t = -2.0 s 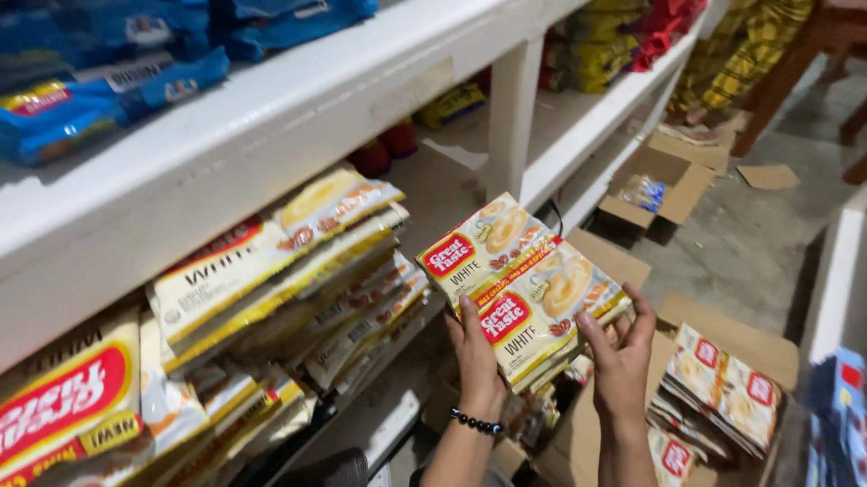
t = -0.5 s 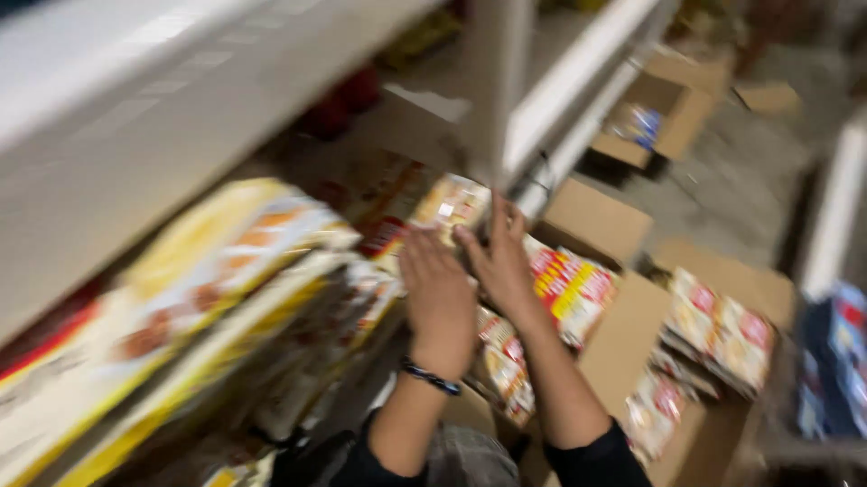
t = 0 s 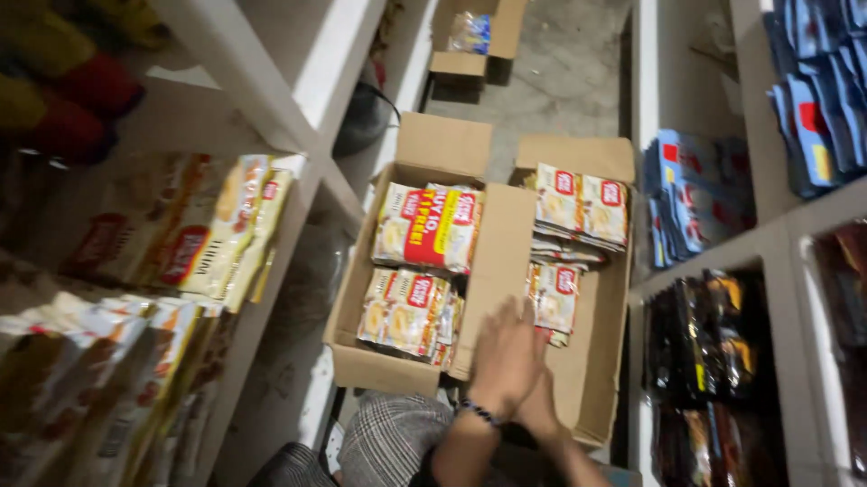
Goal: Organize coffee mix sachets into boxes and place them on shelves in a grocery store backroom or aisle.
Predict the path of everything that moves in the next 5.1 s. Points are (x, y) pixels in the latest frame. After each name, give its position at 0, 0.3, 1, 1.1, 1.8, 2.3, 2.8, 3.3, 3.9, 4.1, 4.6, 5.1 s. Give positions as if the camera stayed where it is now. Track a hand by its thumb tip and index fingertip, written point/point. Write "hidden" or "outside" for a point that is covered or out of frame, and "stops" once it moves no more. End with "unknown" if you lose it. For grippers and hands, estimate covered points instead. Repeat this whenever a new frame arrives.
long Great Taste White sachet strip: (553, 295) (553, 295) (543, 286) (544, 287) (619, 345) (652, 396) (547, 400) (513, 368) (514, 370) (538, 402) (464, 358) (505, 446)
left hand: (541, 333)/(520, 299) (561, 363)/(552, 354) (548, 343)/(530, 328) (552, 340)/(536, 329) (552, 334)/(517, 276) (516, 395)/(499, 316) (508, 401)/(507, 365) (480, 360)/(483, 347) (456, 349)/(462, 326) (429, 343)/(460, 320) (474, 373)/(496, 347) (425, 414)/(473, 365)
right hand: (495, 373)/(515, 335) (563, 348)/(559, 341) (563, 307)/(560, 317) (558, 305)/(561, 311) (663, 362)/(666, 354) outside (624, 300)/(610, 291) (578, 366)/(573, 348) (602, 384)/(584, 360) (592, 390)/(578, 371) (465, 472)/(469, 425) (562, 438)/(560, 400)

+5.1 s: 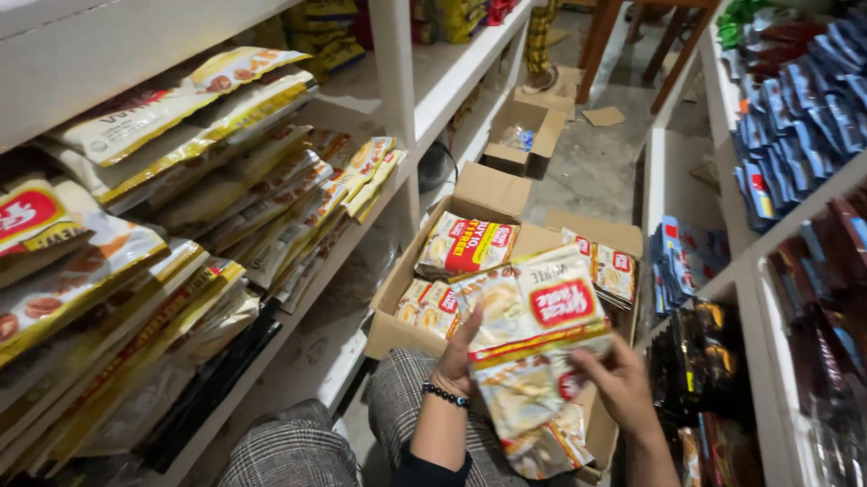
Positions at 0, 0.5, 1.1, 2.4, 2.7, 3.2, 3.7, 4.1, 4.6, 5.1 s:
long Great Taste White sachet strip: (532, 338) (567, 314) (538, 310) (502, 313) (525, 320) stops
left hand: (479, 307)/(512, 292) (509, 316)/(524, 288) (510, 322)/(513, 290) (434, 284)/(425, 265) (458, 290)/(456, 269) (464, 292)/(463, 273) (469, 294)/(468, 273) (472, 294)/(472, 275) stops
right hand: (573, 356)/(572, 333) (611, 295)/(627, 275) (589, 317)/(593, 304) (625, 361)/(619, 341) (639, 350)/(633, 333) (627, 341)/(625, 326) (622, 342)/(623, 325) (619, 340)/(620, 324) (620, 340)/(628, 317) (631, 342)/(636, 320)

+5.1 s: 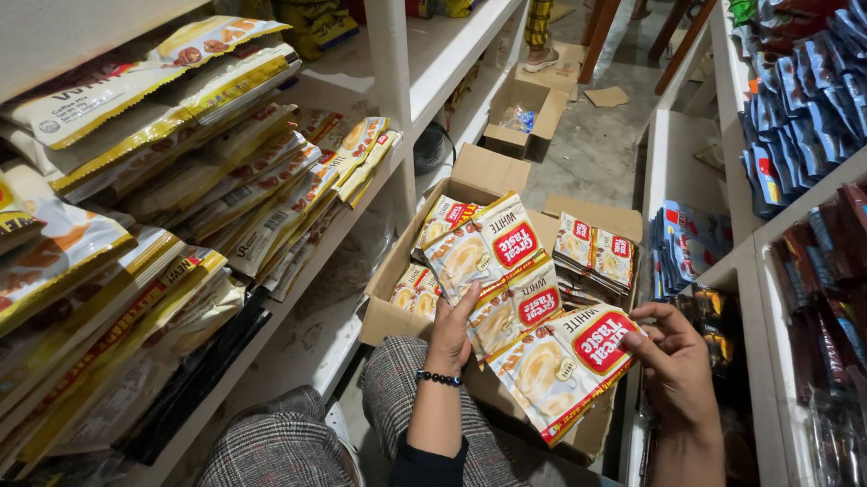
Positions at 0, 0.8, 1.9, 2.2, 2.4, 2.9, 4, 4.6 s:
long Great Taste White sachet strip: (526, 314) (519, 300) (517, 298) (517, 296) (512, 297) (522, 300) (563, 316) (548, 307)
left hand: (477, 285)/(475, 267) (478, 286)/(478, 268) (487, 291)/(489, 273) (496, 294)/(497, 277) (492, 293)/(495, 275) (496, 294)/(499, 277) (513, 309)/(530, 302) (524, 315)/(527, 297)
right hand: (630, 334)/(636, 312) (619, 347)/(621, 316) (596, 326)/(618, 311) (579, 314)/(591, 297) (572, 317)/(569, 310) (599, 316)/(605, 299) (627, 273)/(647, 260) (594, 276)/(616, 245)

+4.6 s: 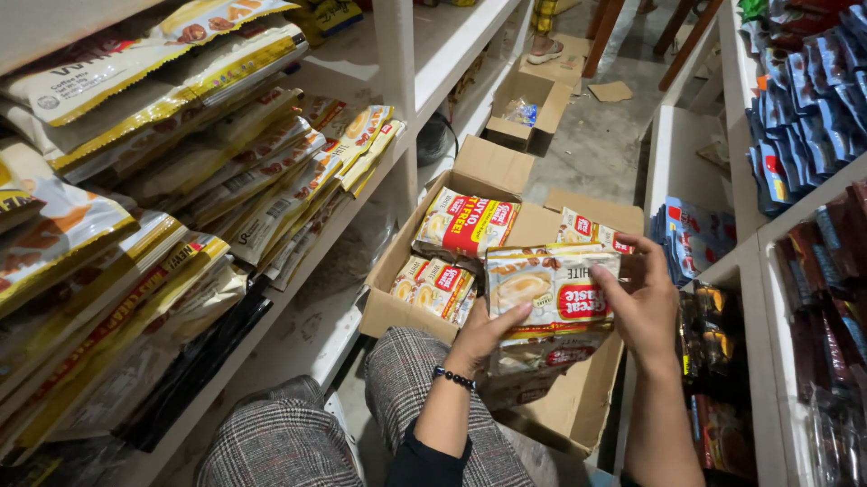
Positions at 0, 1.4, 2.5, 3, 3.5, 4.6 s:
long Great Taste White sachet strip: (551, 300) (490, 273) (499, 280) (500, 285) (575, 261) (486, 206)
left hand: (527, 308)/(530, 291) (456, 272)/(456, 256) (466, 287)/(474, 271) (454, 284)/(474, 274) (476, 286)/(499, 298) (446, 230)/(450, 217)
right hand: (598, 270)/(621, 240) (556, 357)/(552, 343) (583, 274)/(597, 245) (550, 320)/(540, 297) (567, 318)/(588, 272) (535, 240)/(546, 217)

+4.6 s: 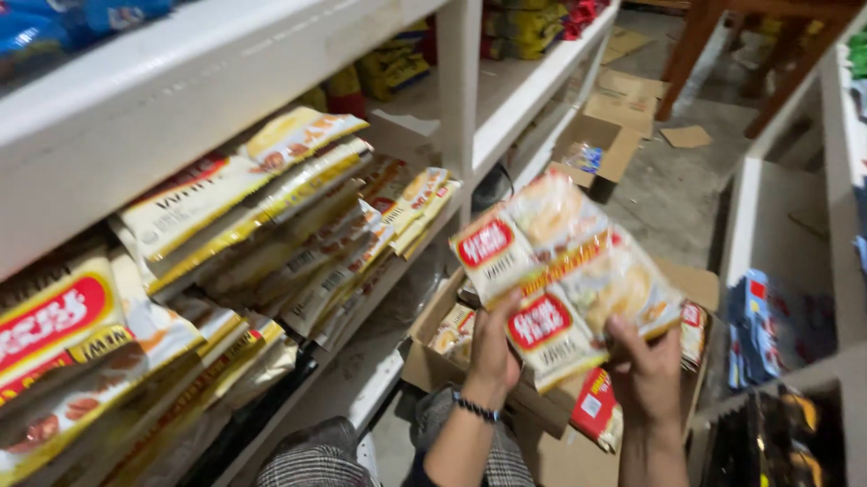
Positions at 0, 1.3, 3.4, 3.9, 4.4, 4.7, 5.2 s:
long Great Taste White sachet strip: (562, 277) (421, 152) (403, 152) stops
coffee sachet pack with red promo band: (599, 407) hidden (605, 387) (662, 401) (692, 367) (665, 383) (647, 361)
left hand: (513, 293)/(517, 277) (429, 192)/(411, 161) (607, 407)/(597, 392) (616, 359)/(583, 337) (589, 336)/(597, 321) (569, 339)/(574, 319) (592, 356)/(557, 322)
right hand: (615, 319)/(628, 293) (449, 168)/(460, 154) unknown

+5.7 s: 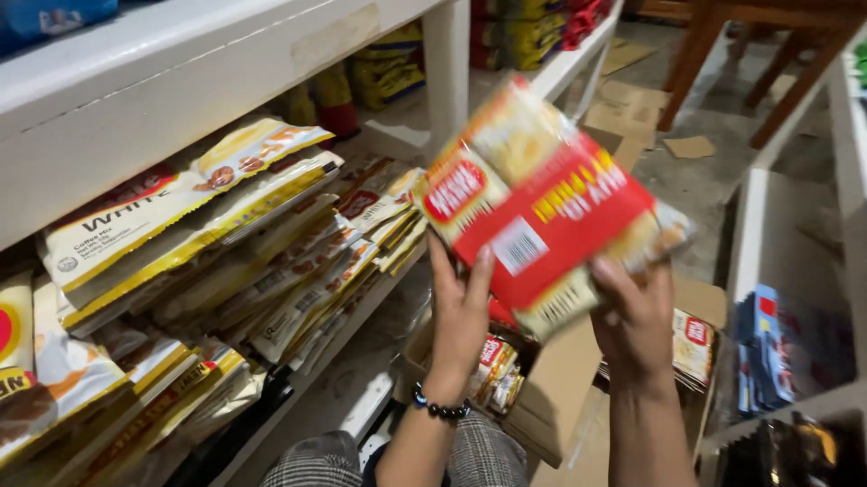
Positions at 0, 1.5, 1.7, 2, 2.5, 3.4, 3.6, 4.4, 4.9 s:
coffee sachet pack with red promo band: (549, 214) (378, 175) stops
Great Taste White sachet strip: (688, 344) (688, 344) (688, 344) (688, 344) (688, 344) (655, 319) (657, 318) (660, 364) outside
left hand: (489, 254)/(455, 229) (619, 447)/(611, 409) (618, 467)/(606, 437) outside/(646, 469) (613, 429)/(575, 398) (625, 405)/(591, 387) (630, 406)/(605, 391) (607, 375)/(588, 370) (624, 422)/(652, 440)

